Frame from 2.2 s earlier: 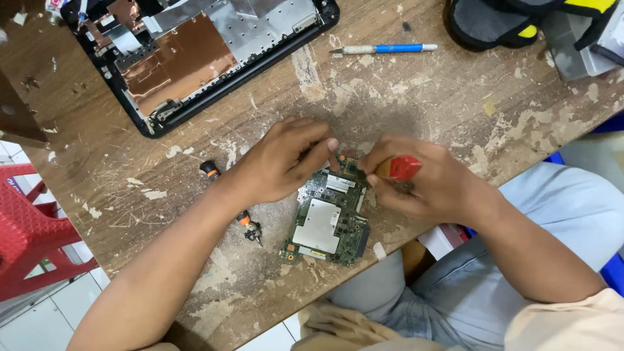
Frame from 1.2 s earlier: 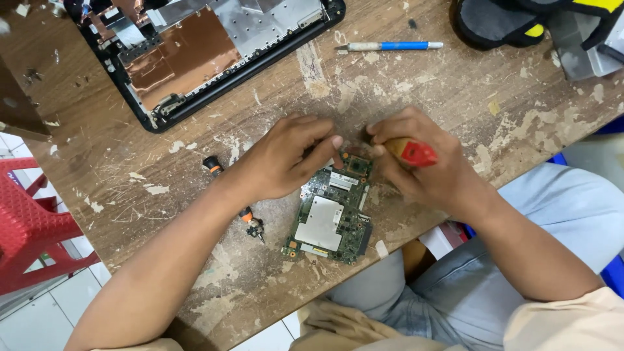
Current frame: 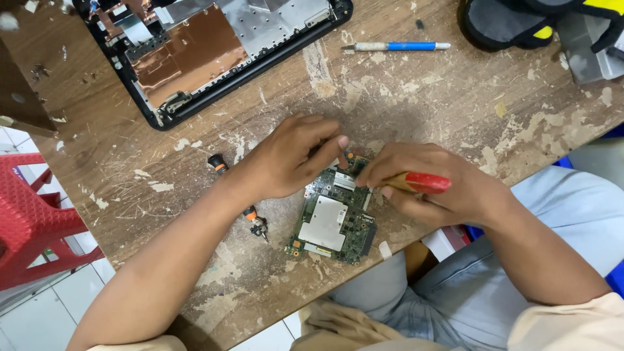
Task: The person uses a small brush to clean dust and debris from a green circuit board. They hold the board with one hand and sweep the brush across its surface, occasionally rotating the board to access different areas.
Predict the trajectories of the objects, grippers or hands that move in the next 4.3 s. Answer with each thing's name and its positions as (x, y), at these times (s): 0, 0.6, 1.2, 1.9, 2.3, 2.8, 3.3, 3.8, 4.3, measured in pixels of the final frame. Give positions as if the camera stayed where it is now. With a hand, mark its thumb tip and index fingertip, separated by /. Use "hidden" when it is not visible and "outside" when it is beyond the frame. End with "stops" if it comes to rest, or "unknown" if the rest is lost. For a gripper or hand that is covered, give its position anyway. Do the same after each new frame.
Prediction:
wooden brush with red-tipped handle: (395, 181) (404, 171) (414, 151) (408, 153) (390, 166) (398, 155) (391, 163) (398, 155) (389, 150)
left hand: (340, 142)/(339, 162) (341, 144)/(336, 164) (339, 142)/(337, 163) (342, 140)/(336, 163) (338, 141)/(333, 163) (341, 142)/(334, 163) (329, 130)/(331, 150) stops
right hand: (382, 189)/(365, 186) (386, 175)/(368, 176) (394, 160)/(393, 168) (384, 155)/(382, 156) (365, 169)/(362, 166) (374, 156)/(371, 154) (367, 163)/(362, 159) (374, 156)/(372, 153) (367, 149)/(367, 145)

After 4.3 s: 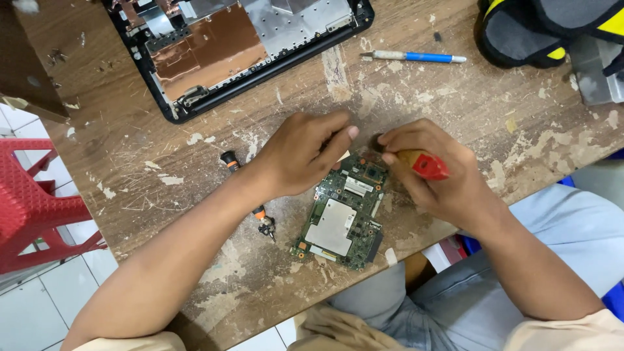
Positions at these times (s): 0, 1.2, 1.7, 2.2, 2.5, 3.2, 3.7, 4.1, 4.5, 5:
wooden brush with red-tipped handle: (406, 156) (406, 168) (392, 163) (400, 165) (397, 173) (401, 162) (400, 162) (406, 152) (408, 164) (421, 153)
small gray square thermal pad: (344, 155) (341, 150) (339, 149) (338, 148) (336, 147) (335, 146) hidden hidden hidden hidden
left hand: (347, 133)/(344, 154) (343, 129)/(341, 153) (331, 107)/(327, 132) (331, 117)/(327, 148) (338, 126)/(338, 152) (336, 126)/(337, 152) (336, 125)/(338, 150) (337, 125)/(337, 151) (337, 126)/(338, 151) (359, 140)/(343, 149)
right hand: (383, 154)/(384, 149) (377, 169)/(378, 161) (363, 164)/(364, 157) (370, 168)/(368, 159) (371, 166)/(372, 162) (380, 156)/(378, 155) (372, 161)/(372, 159) (383, 145)/(387, 145) (379, 157)/(380, 157) (401, 170)/(394, 137)

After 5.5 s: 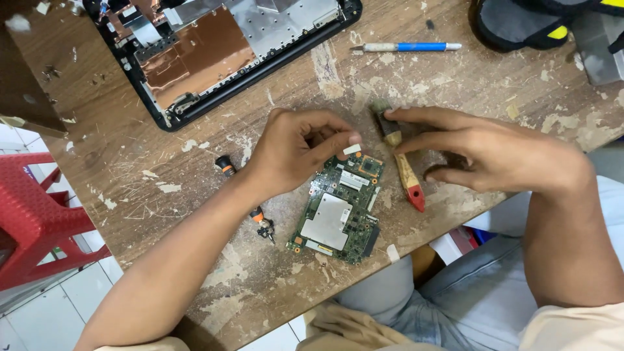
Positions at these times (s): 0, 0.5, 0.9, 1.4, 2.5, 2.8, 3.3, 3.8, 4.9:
wooden brush with red-tipped handle: (402, 159) (405, 154) (412, 138) (390, 154) (403, 172) (407, 181) (409, 154) (397, 157) (390, 120)
left hand: (355, 139)/(358, 143) (351, 135)/(358, 139) (351, 140)/(348, 141) (348, 139)/(352, 142) (346, 137)/(349, 142) (347, 136)/(349, 140) (345, 136)/(348, 140) (344, 136)/(348, 142) (361, 154)/(361, 160)
right hand: (436, 168)/(396, 154) (431, 159)/(396, 139) (421, 147)/(408, 120) (382, 169)/(383, 140) (383, 189)/(385, 167) (409, 200)/(391, 177) (394, 172)/(392, 147) (389, 168)/(372, 154) (379, 159)/(383, 132)

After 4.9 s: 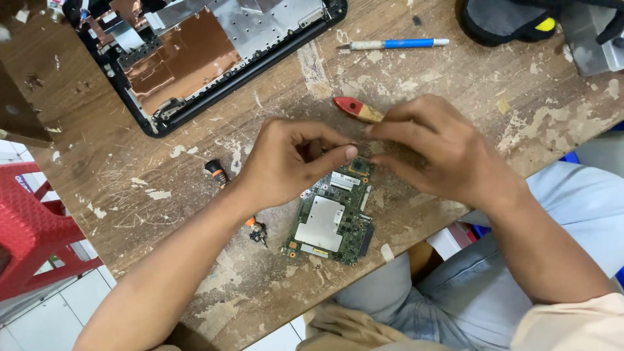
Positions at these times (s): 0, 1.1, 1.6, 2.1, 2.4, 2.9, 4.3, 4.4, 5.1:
right hand: (370, 159)/(373, 132) (368, 177)/(375, 171) (365, 171)/(368, 168) (365, 174)/(369, 170) (363, 171)/(369, 170) (361, 171)/(366, 168) (364, 169)/(365, 169) (367, 169)/(365, 162) (390, 150)/(373, 161)

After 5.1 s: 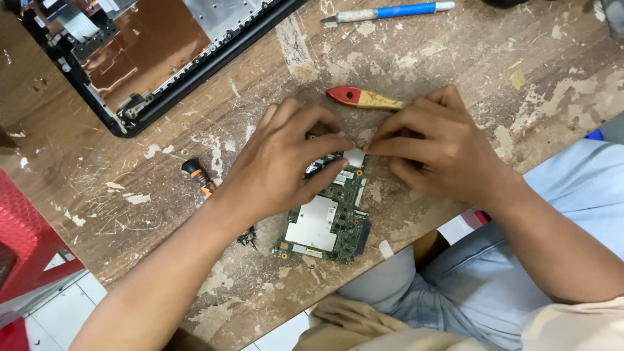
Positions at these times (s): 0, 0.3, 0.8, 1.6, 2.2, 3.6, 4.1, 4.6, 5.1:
green circuit board: (325, 206) (325, 205) (324, 206) (324, 205) (323, 206) (325, 206) (350, 206) (351, 209) (351, 212)
small gray square thermal pad: (355, 157) (355, 157) (354, 156) (354, 156) (353, 155) (353, 160) (385, 187) (384, 189) (384, 192)
left hand: (347, 164)/(351, 147) (347, 166)/(350, 147) (347, 165)/(351, 146) (346, 162)/(351, 144) (346, 162)/(350, 146) (340, 172)/(328, 148) (365, 198)/(359, 173) (370, 199)/(375, 181) (372, 200)/(364, 192)
right hand: (389, 140)/(370, 153) (374, 152)/(363, 163) (368, 162)/(366, 168) (368, 157)/(367, 166) (364, 160)/(364, 166) (355, 175)/(363, 169) (387, 200)/(396, 176) (385, 204)/(389, 182) (384, 204)/(393, 193)

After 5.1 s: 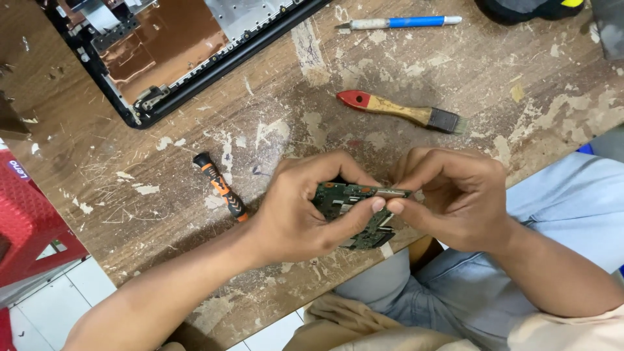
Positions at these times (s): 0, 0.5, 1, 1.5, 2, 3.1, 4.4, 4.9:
wooden brush with red-tipped handle: (402, 110) (402, 110) (402, 110) (402, 110) (402, 110) (424, 100) (468, 169) (452, 169)
green circuit board: (357, 213) (348, 201) (343, 196) (341, 200) (339, 197) (340, 197) (333, 217) (332, 216)
small gray square thermal pad: (390, 194) (377, 169) (368, 155) (364, 147) (369, 152) (369, 152) (362, 163) (362, 163)
orange and black screwdriver: (224, 191) (224, 191) (224, 191) (224, 191) (241, 172) (244, 117) stops
left hand: (380, 201)/(372, 193) (368, 176)/(361, 165) (361, 156)/(356, 150) (351, 157)/(335, 108) (253, 196)/(253, 175) (362, 166)/(349, 142) (356, 176)/(355, 156) (356, 177)/(359, 155)
right hand: (389, 206)/(398, 196) (381, 178)/(383, 169) (372, 160)/(376, 162) (373, 154)/(373, 153) (381, 152)/(384, 164) (436, 119)/(437, 103) (410, 163)/(423, 157) (403, 166)/(412, 159)

